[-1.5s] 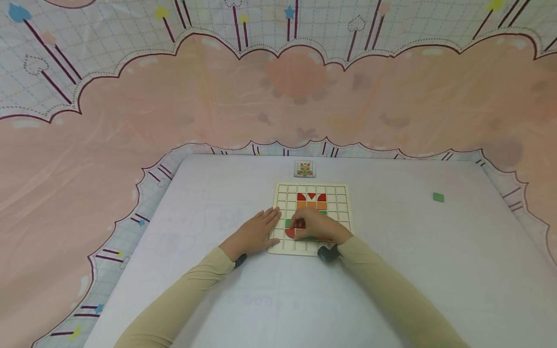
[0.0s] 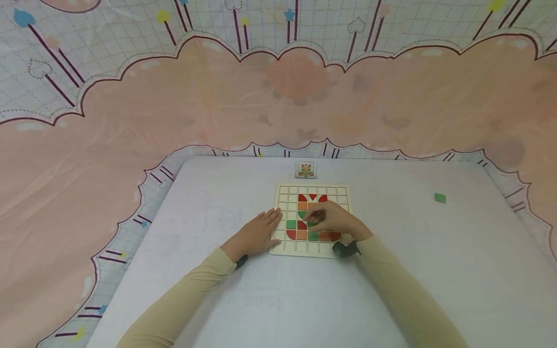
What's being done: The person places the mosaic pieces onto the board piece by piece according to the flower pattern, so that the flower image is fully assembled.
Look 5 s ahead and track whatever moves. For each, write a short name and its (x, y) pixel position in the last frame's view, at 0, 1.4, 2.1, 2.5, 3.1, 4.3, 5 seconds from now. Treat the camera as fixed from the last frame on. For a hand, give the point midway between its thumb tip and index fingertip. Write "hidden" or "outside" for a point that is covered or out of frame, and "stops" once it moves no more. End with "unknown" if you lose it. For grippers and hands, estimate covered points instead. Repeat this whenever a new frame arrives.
green square mosaic piece: (440, 198) (440, 198) (440, 198) (440, 199) (441, 198) (418, 193) (359, 211)
right hand: (301, 227) (422, 189) (428, 191) (429, 193) (433, 197) (411, 195) (352, 212)

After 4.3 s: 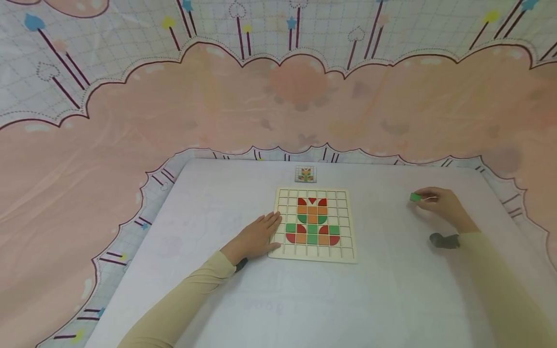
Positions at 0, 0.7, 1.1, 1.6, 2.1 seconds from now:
green square mosaic piece: (416, 197) (358, 214) (328, 232) (313, 246) (312, 251)
right hand: (409, 199) (351, 216) (321, 234) (307, 248) (307, 252)

